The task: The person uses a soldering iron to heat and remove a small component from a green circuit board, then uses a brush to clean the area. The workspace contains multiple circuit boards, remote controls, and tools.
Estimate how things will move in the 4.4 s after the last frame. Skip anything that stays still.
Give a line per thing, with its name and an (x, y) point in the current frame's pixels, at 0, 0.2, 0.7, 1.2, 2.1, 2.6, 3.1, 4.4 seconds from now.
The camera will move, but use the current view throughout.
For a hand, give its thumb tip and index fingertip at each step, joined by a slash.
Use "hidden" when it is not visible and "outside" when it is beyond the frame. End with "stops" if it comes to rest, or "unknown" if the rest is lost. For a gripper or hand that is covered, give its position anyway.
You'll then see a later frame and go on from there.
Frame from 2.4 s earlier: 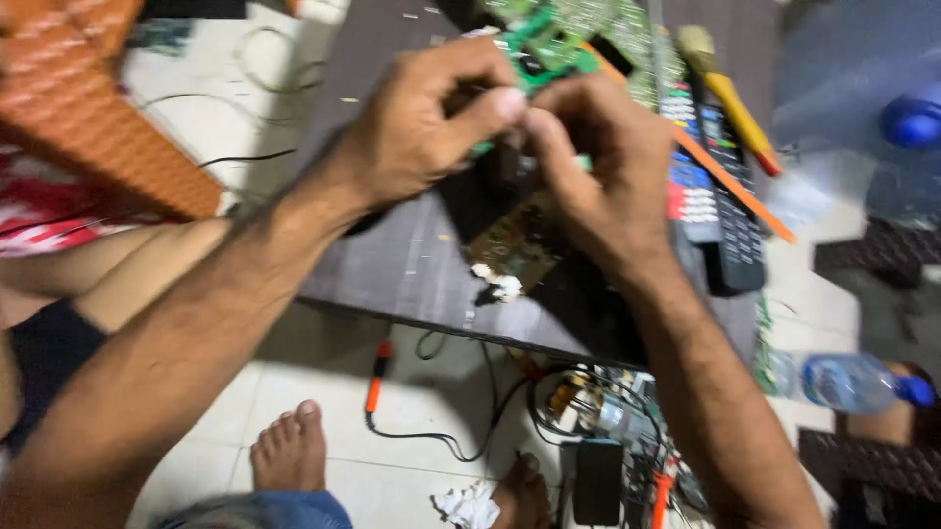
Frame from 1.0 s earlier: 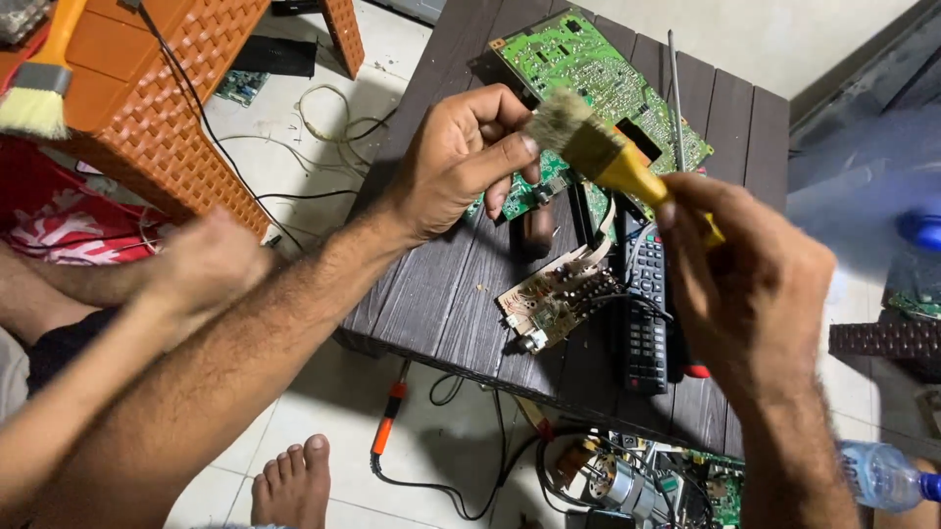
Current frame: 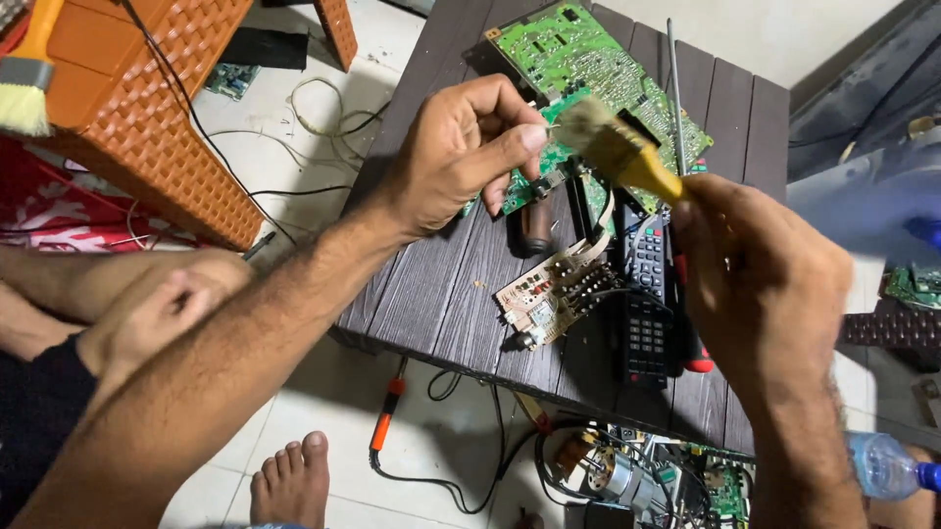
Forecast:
yellow-handled paintbrush: (643, 166) (629, 176) (653, 166) (640, 177) (626, 186) (618, 215) (664, 170) (615, 190)
right hand: (687, 204)/(684, 191) (678, 221)/(675, 201) (702, 205)/(689, 195) (680, 214)/(684, 195) (672, 236)/(657, 210) (671, 253)/(655, 236) (699, 216)/(702, 202) (640, 234)/(650, 219)

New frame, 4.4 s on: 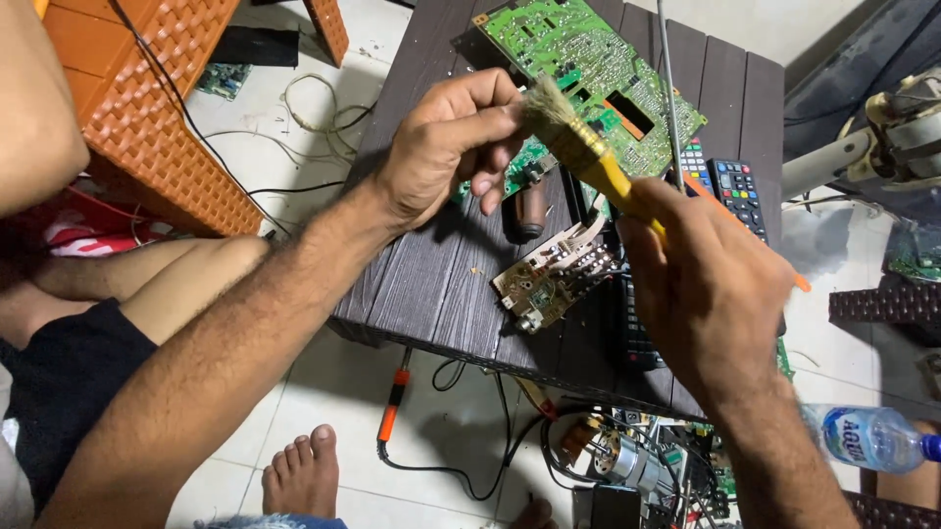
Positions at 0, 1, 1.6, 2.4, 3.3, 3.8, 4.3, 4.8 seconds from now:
yellow-handled paintbrush: (600, 166) (588, 201) (589, 206) (642, 158) (630, 166) (613, 169) (609, 171) (596, 184)
right hand: (628, 211)/(637, 195) (634, 246)/(631, 219) (646, 252)/(637, 228) (678, 197)/(682, 181) (666, 196)/(665, 188) (661, 194)/(656, 183) (663, 201)/(658, 187) (642, 221)/(641, 203)

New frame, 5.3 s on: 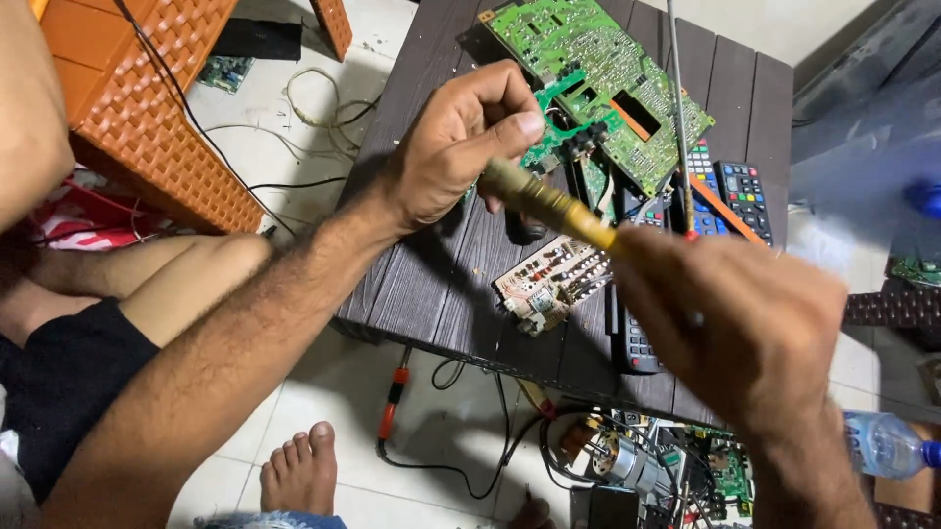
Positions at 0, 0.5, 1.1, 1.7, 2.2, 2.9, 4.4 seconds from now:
yellow-handled paintbrush: (579, 220) (689, 144) (670, 152) (657, 145) (673, 138) (592, 191) (613, 195)
right hand: (616, 260)/(621, 256) (721, 175)/(727, 169) (700, 186)/(714, 177) (686, 185)/(695, 175) (705, 170)/(710, 166) (613, 235)/(622, 226) (632, 236)/(640, 227)

